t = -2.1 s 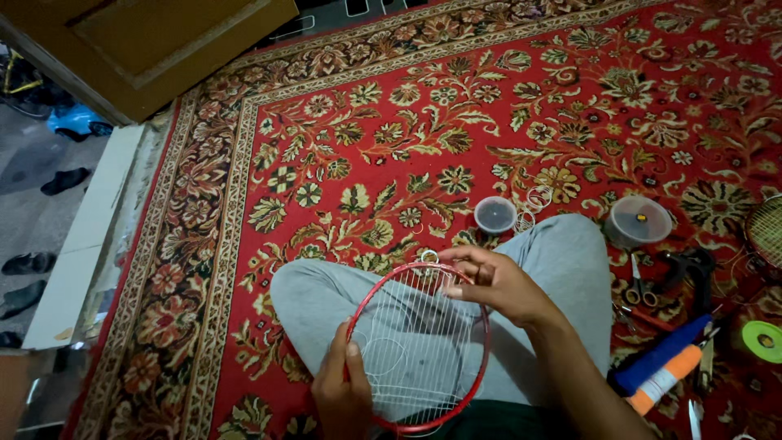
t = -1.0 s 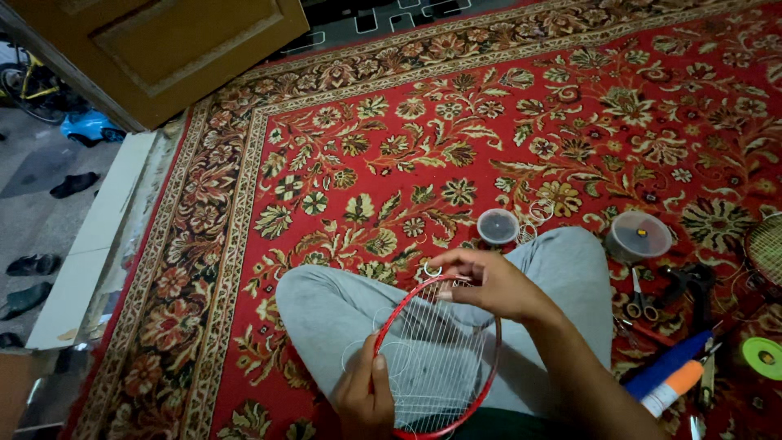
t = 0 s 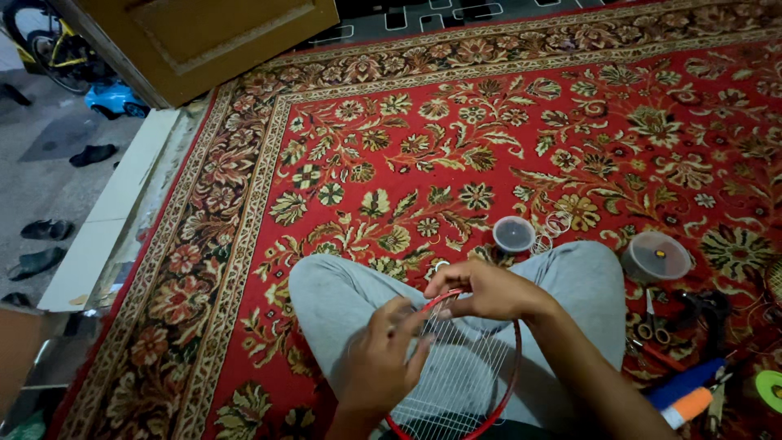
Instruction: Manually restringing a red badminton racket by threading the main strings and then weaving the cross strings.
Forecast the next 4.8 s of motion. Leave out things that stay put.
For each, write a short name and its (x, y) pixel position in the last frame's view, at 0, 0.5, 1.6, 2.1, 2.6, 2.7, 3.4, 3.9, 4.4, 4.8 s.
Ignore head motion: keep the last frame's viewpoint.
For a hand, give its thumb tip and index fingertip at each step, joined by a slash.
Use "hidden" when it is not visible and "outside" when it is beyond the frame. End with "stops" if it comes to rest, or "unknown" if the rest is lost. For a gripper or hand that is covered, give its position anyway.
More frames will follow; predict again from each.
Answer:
red badminton racket: (455, 369) (457, 354) (448, 311) (417, 336) (378, 283) (375, 285) (307, 306) (342, 316) (286, 316) (338, 309)
white racket string: (430, 328) (409, 353) (399, 383) (365, 400) (413, 370) (408, 386) (408, 368) (417, 383) (407, 355) (404, 377)
left hand: (429, 341)/(423, 311) (403, 349)/(410, 333) (393, 370)/(394, 341) (359, 309)/(382, 282) (317, 250)/(328, 243) (316, 254)/(323, 244) (225, 289)/(230, 273) (258, 286)/(262, 272) (201, 301)/(191, 283) (259, 287)/(253, 266)
right hand: (440, 317)/(426, 299) (433, 287)/(429, 281) (395, 351)/(401, 352) (404, 419)/(386, 416) (467, 334)/(460, 302) (445, 342)/(448, 310) (475, 312)/(460, 278) (407, 380)/(433, 376) (528, 285)/(534, 281) (413, 350)/(405, 338)

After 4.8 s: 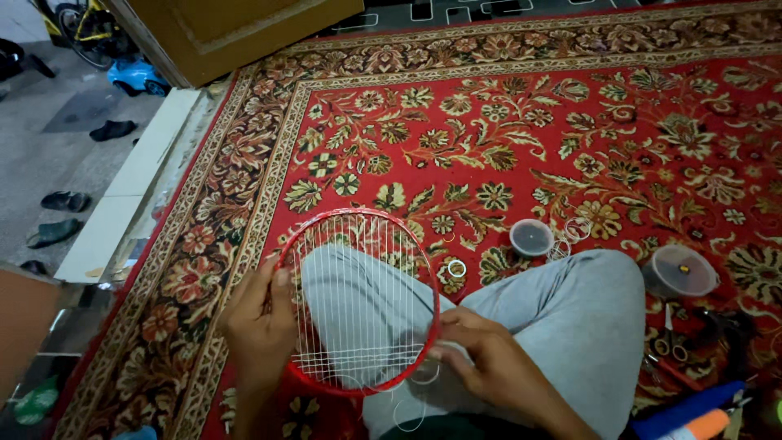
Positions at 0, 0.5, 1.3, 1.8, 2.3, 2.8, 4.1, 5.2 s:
red badminton racket: (358, 303) (344, 308) (347, 310) (291, 305) (360, 295) (387, 296) stops
white racket string: (422, 376) (421, 361) (425, 387) (451, 306) (412, 366) (451, 351) (486, 352) (479, 331)
left hand: (281, 276)/(275, 254) (265, 281)/(261, 263) (264, 282)/(262, 265) (209, 286)/(212, 272) (293, 262)/(293, 246) (324, 259)/(328, 247) (482, 367)/(482, 354) (442, 367)/(449, 366)
right hand: (432, 351)/(423, 338) (476, 338)/(476, 338) (417, 361)/(424, 365) (548, 285)/(558, 302) (450, 363)/(447, 390) (463, 346)/(484, 365) (532, 332)/(496, 293) (459, 373)/(451, 370)

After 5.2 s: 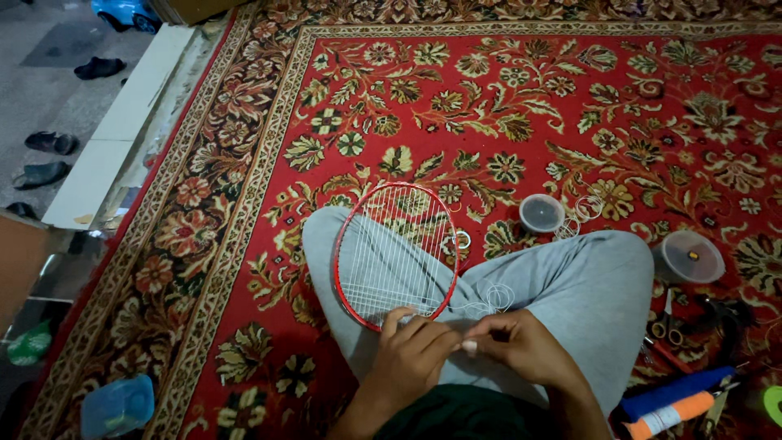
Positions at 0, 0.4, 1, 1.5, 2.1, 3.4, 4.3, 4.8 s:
red badminton racket: (396, 262) (397, 263) (401, 263) (401, 265) (415, 277) (459, 314) (465, 327) (470, 336)
white racket string: (491, 306) (463, 302) (482, 299) (448, 311) (456, 311) (486, 295) (493, 295) (500, 306)
left hand: (451, 339)/(458, 339) (388, 279)/(344, 252) (390, 275)/(344, 250) (391, 277)/(348, 252) (399, 307)/(370, 281) (437, 341)/(404, 272) (444, 356)/(408, 283) (446, 366)/(417, 291)
right hand: (465, 345)/(457, 342) (465, 314)/(461, 315) (452, 309)/(449, 308) (444, 309)/(448, 291) (456, 310)/(463, 294) (497, 266)/(497, 233) (490, 269)/(485, 237) (482, 280)/(473, 254)

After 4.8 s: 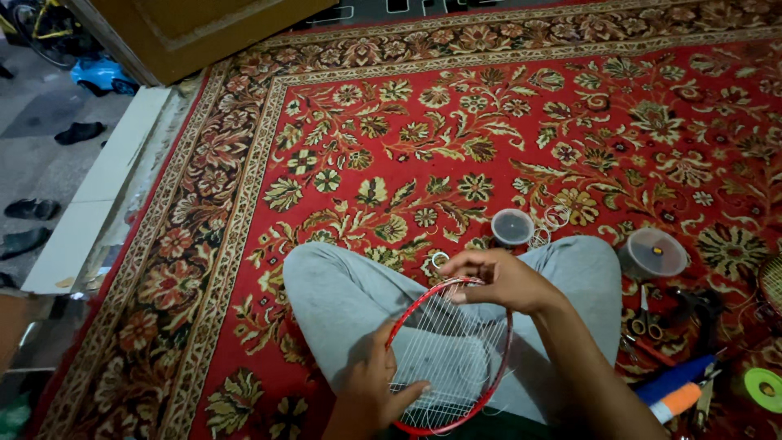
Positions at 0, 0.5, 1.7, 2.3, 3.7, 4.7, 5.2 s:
red badminton racket: (447, 357) (450, 359) (447, 363) (447, 360) (446, 336) (441, 322) (430, 316)
white racket string: (470, 324) (471, 331) (468, 335) (461, 335) (418, 357) (389, 359) (371, 373)
left hand: (428, 390)/(395, 319) (431, 388)/(397, 321) (413, 324)/(414, 308) (415, 324)/(417, 308) (393, 360)/(392, 334) (385, 366)/(388, 340) (376, 362)/(392, 336)
right hand: (451, 300)/(440, 277) (443, 302)/(431, 280) (434, 311)/(419, 289) (429, 308)/(416, 290) (425, 280)/(423, 271) (390, 350)/(401, 353) (396, 394)/(378, 380)

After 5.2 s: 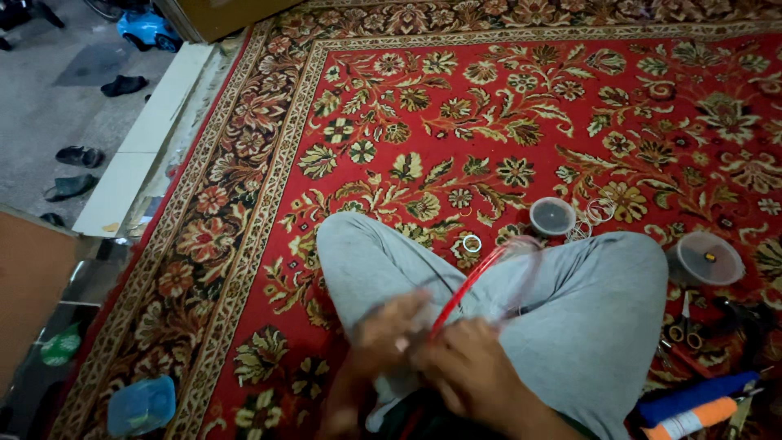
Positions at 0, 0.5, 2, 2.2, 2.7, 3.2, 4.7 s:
red badminton racket: (474, 299) (337, 271) (426, 290) (436, 293) (459, 299) (466, 333) (492, 344)
white racket string: (409, 348) (526, 316) (461, 337) (467, 341) (470, 331) (480, 355) (500, 347)
left hand: (413, 338)/(430, 315) (274, 259)/(289, 270) (351, 281)/(365, 285) (359, 282)/(373, 275) (400, 293)/(397, 263) (400, 312)/(401, 285) (437, 316)/(435, 296)
right hand: (432, 372)/(415, 356) (760, 324)/(745, 310) (486, 330)/(488, 313) (492, 337)/(489, 311) (492, 318)/(491, 282) (526, 319)/(513, 281) (523, 290)/(516, 256)

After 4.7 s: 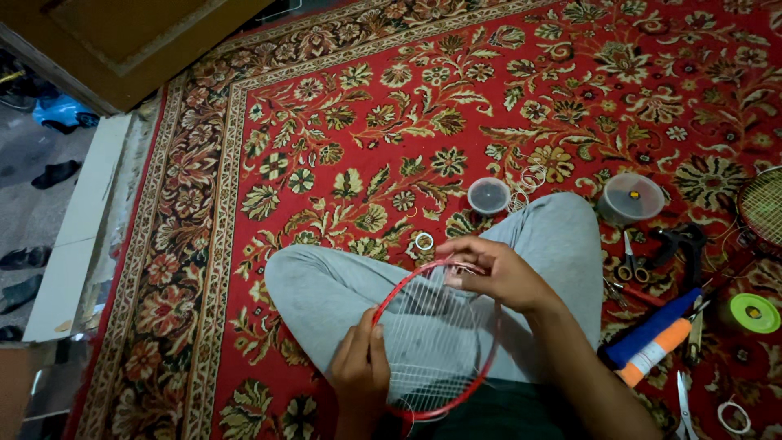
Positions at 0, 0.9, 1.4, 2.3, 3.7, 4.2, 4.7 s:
red badminton racket: (434, 341) (439, 340) (433, 342) (424, 310) (323, 314) (223, 344) (309, 325)
white racket string: (440, 342) (440, 340) (432, 328) (382, 376) (414, 383) (433, 277) (384, 354)
left hand: (378, 330)/(374, 310) (391, 334)/(388, 309) (405, 299)/(410, 285) (369, 348)/(372, 329) (250, 281)/(266, 289) (133, 337)/(154, 338) (223, 301)/(238, 297)
right hand: (447, 282)/(436, 252) (426, 288)/(409, 262) (414, 298)/(394, 280) (377, 342)/(379, 336) (456, 316)/(453, 311) (605, 202)/(600, 225) (388, 354)/(375, 342)

